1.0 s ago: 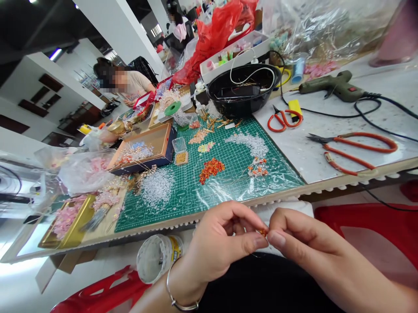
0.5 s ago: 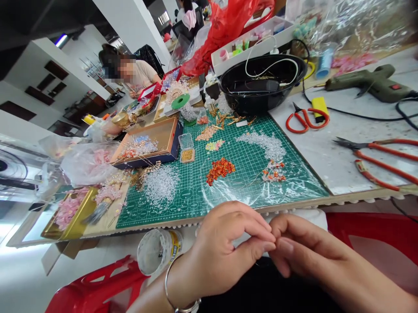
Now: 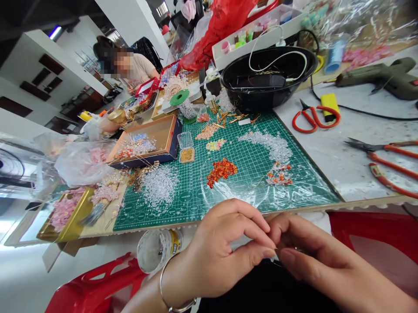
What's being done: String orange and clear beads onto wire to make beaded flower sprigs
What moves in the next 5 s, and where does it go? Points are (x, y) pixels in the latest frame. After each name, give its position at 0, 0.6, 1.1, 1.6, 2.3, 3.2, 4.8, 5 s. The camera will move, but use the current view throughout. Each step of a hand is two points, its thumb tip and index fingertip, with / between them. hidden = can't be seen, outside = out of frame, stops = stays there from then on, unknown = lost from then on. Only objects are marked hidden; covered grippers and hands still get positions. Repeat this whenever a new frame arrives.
wire sprig with orange and clear beads: (274, 257) (288, 263) (293, 272) (315, 306) (328, 291) (341, 287) (347, 288) (330, 281)
small gold bead: hidden hidden hidden hidden (318, 272) (331, 284) hidden hidden
left hand: (279, 253)/(273, 252) (188, 153)/(189, 155) (189, 156)/(187, 150) unknown
right hand: (271, 241)/(273, 255) (291, 252)/(308, 273) (290, 264)/(313, 284) (311, 285)/(328, 307) outside (343, 302)/outside (362, 310)/outside unknown

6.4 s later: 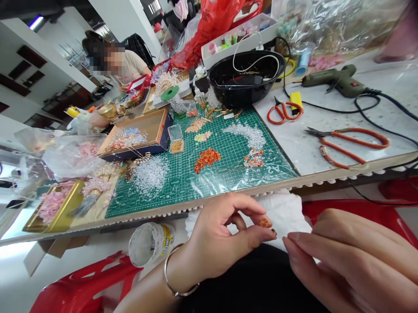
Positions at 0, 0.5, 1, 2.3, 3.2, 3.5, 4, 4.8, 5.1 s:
wire sprig with orange and clear beads: (266, 224) (266, 225) (269, 228) (278, 225) (268, 221) (271, 223) (275, 227) (279, 232) (276, 231)
left hand: (277, 238)/(266, 216) (271, 241)/(268, 220) (270, 238)/(274, 225) (279, 224)/(283, 220) (270, 220)/(270, 219) (274, 225)/(275, 223) (276, 229)/(280, 226) (279, 235)/(284, 230) (279, 234)/(267, 207)
right hand: (293, 239)/(289, 252) (290, 246)/(289, 264) (287, 234)/(292, 249) (277, 226)/(279, 242) (286, 229)/(303, 249) (287, 229)/(307, 247) (285, 233)/(301, 252) (285, 237)/(289, 246) (286, 227)/(294, 249)

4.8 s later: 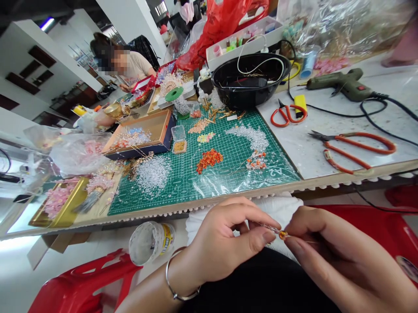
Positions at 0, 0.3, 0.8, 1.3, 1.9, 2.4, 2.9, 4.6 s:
wire sprig with orange and clear beads: (280, 235) (278, 233) (274, 226) (267, 224) (264, 227) (266, 228) (265, 239) (276, 258)
left hand: (280, 237)/(286, 233) (281, 237)/(268, 210) (275, 220)/(268, 214) (272, 216)/(254, 193) (269, 220)/(254, 203) (266, 218)/(265, 216) (274, 228)/(255, 197) (296, 251)/(268, 214)
right hand: (286, 241)/(291, 249) (288, 230)/(296, 252) (280, 223)/(284, 241) (280, 217)/(272, 216) (281, 234)/(280, 241) (280, 229)/(277, 238) (280, 231)/(262, 217) unknown

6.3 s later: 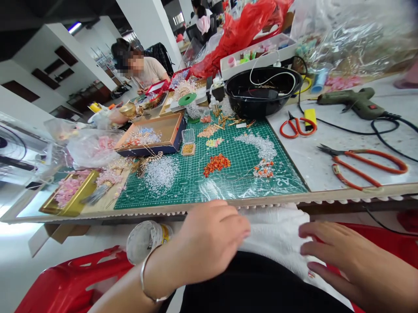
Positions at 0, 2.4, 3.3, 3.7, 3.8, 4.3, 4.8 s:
wire sprig with orange and clear beads: (312, 276) hidden (302, 242) (293, 241) (296, 243) (287, 239) (290, 235)
orange bead: hidden hidden hidden (275, 202) (278, 203) (288, 218) hidden
left hand: (248, 232)/(248, 238) (225, 156)/(229, 160) (264, 155)/(259, 157) (278, 203)/(268, 208) (280, 205)/(270, 209) (294, 216)/(292, 216) (255, 144)/(259, 150)
right hand: (293, 251)/(285, 248) (271, 246)/(276, 264) (289, 210)/(303, 233) (290, 212)/(301, 238) (292, 214)/(304, 242) (287, 214)/(282, 228) (288, 220)/(300, 239)

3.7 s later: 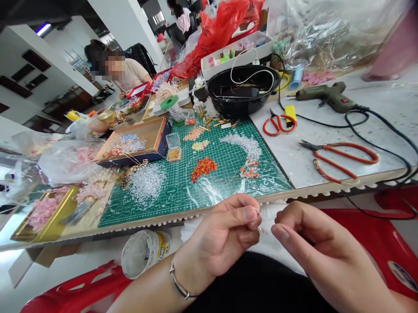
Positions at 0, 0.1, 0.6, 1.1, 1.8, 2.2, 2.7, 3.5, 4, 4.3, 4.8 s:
wire sprig with orange and clear beads: (277, 253) (279, 255) (271, 250) (276, 242) (285, 237) (268, 259) (263, 260) (252, 237) (258, 248) (271, 263) (274, 256)
orange bead: (257, 211) (260, 212) (272, 227) hidden hidden hidden hidden hidden hidden hidden hidden
clear bead: hidden hidden hidden hidden (253, 199) (252, 221) (248, 225) hidden hidden hidden hidden
orange bead: hidden hidden hidden hidden hidden hidden hidden hidden hidden (188, 176) (249, 219)
left hand: (259, 214)/(251, 217) (261, 215)/(253, 219) (276, 226)/(274, 225) (240, 145)/(244, 151) (255, 186)/(251, 185) (254, 221)/(247, 212) (248, 226)/(249, 220) (241, 230)/(259, 224) (194, 181)/(197, 182) (189, 177)/(191, 176) (252, 221)/(241, 220)
right hand: (271, 223)/(286, 247) (273, 225)/(288, 251) (270, 223)/(268, 236) (273, 226)/(287, 245) (276, 215)/(290, 240) (265, 232)/(279, 256) (260, 233)/(276, 257) (253, 231)/(256, 246) (260, 225)/(257, 238) (255, 229)/(269, 247) (256, 230)/(279, 251)

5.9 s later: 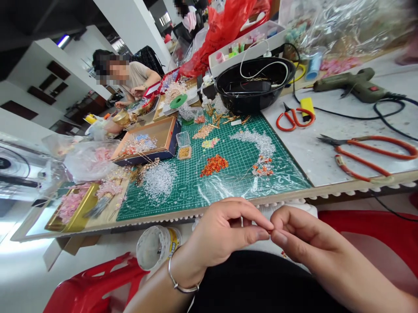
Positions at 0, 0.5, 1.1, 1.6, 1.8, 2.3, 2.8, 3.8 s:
wire sprig with orange and clear beads: (284, 254) (279, 249) (272, 243) (284, 257) (280, 246) (283, 239) (283, 236) hidden
small gold bead: hidden hidden hidden hidden (207, 156) (275, 229) (278, 232) hidden
left hand: (278, 239)/(274, 234) (262, 220)/(269, 224) (187, 153)/(185, 148) (187, 147)/(185, 145) (208, 158)/(207, 158) (281, 233)/(269, 225) (285, 240)/(273, 227) (302, 233)/(311, 213)
right hand: (268, 226)/(273, 244) (265, 218)/(267, 232) (266, 236)/(287, 253) (269, 238)/(290, 253) (274, 229)/(290, 249) (281, 237)/(309, 263) (280, 234)/(305, 260) (317, 211)/(317, 225)

